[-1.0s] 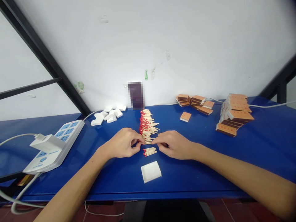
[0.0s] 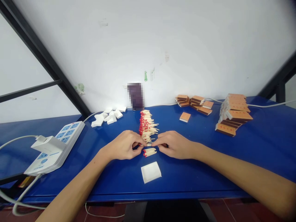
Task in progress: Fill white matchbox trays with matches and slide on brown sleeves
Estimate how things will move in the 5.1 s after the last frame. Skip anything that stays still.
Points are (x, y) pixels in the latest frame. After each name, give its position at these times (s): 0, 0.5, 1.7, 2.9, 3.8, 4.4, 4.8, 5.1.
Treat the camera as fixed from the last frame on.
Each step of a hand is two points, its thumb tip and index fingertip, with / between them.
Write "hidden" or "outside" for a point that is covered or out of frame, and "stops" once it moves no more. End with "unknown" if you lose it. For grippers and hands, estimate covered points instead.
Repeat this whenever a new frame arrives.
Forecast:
left hand: (139, 148)/(145, 152) (140, 146)/(145, 150) (142, 144)/(142, 145) (145, 142)/(145, 143) (140, 149)/(146, 151) (138, 148)/(147, 150) stops
right hand: (160, 146)/(151, 149) (161, 147)/(152, 149) (163, 145)/(157, 150) (157, 145)/(151, 148) (158, 148)/(150, 149) (158, 151)/(148, 151) stops

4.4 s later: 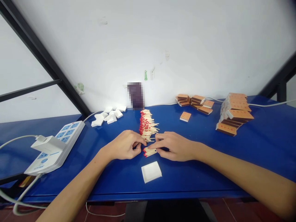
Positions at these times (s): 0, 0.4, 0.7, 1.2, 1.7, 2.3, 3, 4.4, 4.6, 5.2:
left hand: (138, 148)/(147, 149) (138, 147)/(147, 149) (138, 148)/(146, 149) (138, 148)/(146, 149) (138, 148)/(147, 149) (149, 155)/(142, 154) (146, 152)/(144, 153) (147, 150)/(145, 148) stops
right hand: (158, 150)/(148, 150) (158, 150)/(149, 153) (159, 150)/(148, 151) (159, 154)/(148, 154) (159, 154)/(149, 157) (153, 154)/(151, 148) (152, 150)/(154, 151) (153, 150)/(156, 148) stops

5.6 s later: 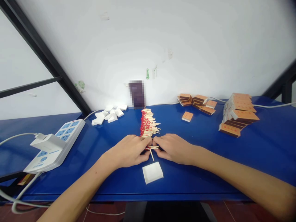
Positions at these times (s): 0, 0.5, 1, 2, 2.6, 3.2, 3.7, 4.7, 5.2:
small bunch of red-tipped matches: (153, 147) (155, 147) (154, 148) (154, 165) (155, 168) (153, 170) (153, 170) (154, 168) (151, 167)
left hand: (149, 151)/(147, 148) (151, 152)/(151, 154) (152, 151)/(152, 146) (152, 173)/(150, 173) (150, 173)/(152, 169) (151, 158)/(149, 159) (143, 155)/(145, 158) (152, 173)/(147, 161) (153, 182)/(147, 165)
right hand: (156, 149)/(158, 149) (157, 149)/(159, 150) (158, 150)/(158, 150) (160, 172)/(162, 171) (162, 158)/(161, 160) (163, 159)/(164, 158) (163, 150)/(164, 152) (162, 169)/(160, 165) (159, 169)/(160, 169)

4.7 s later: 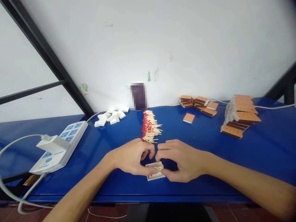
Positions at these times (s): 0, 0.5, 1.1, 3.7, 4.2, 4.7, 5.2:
white matchbox tray: (155, 171) (155, 169) (156, 158) (152, 161) stops
small bunch of red-tipped matches: (156, 170) (154, 168) (155, 159) (152, 163) stops
left hand: (155, 174)/(150, 163) (156, 183)/(150, 166) (153, 165)/(150, 156) unknown
right hand: (165, 170)/(162, 167) (161, 170)/(162, 170) (161, 159)/(162, 159) (158, 157)/(158, 152) (158, 144)/(157, 141) (158, 144)/(158, 143) (161, 144)/(162, 147)

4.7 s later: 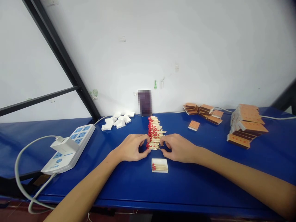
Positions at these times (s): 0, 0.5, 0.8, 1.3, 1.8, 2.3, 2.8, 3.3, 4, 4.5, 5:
left hand: (149, 151)/(148, 145) (149, 150)/(147, 149) (149, 150)/(147, 149) (148, 151)/(146, 150) (145, 150)/(143, 150) (144, 148)/(144, 150) (146, 150)/(144, 151) (148, 153)/(148, 155) (153, 155)/(153, 158) (151, 155)/(152, 157) (154, 161)/(155, 165)
right hand: (164, 150)/(164, 149) (167, 150)/(168, 153) (169, 151)/(169, 153) (163, 153)/(165, 156) (165, 154)/(166, 157) (164, 156)/(166, 159) stops

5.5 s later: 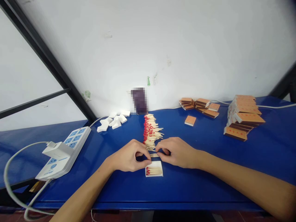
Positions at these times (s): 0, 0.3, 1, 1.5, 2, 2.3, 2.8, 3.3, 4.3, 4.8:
left hand: (150, 163)/(151, 165) (146, 145)/(145, 148) (142, 145)/(144, 145) (143, 150)/(144, 150) (143, 150)/(144, 151) (143, 151)/(144, 151) (143, 150)/(144, 151) (140, 148)/(143, 149) stops
right hand: (159, 153)/(159, 156) (161, 156)/(153, 160) (160, 155)/(156, 158) (159, 153)/(154, 155) (158, 153)/(154, 155) (159, 153)/(157, 158) (160, 154)/(154, 157) (161, 153)/(156, 157) stops

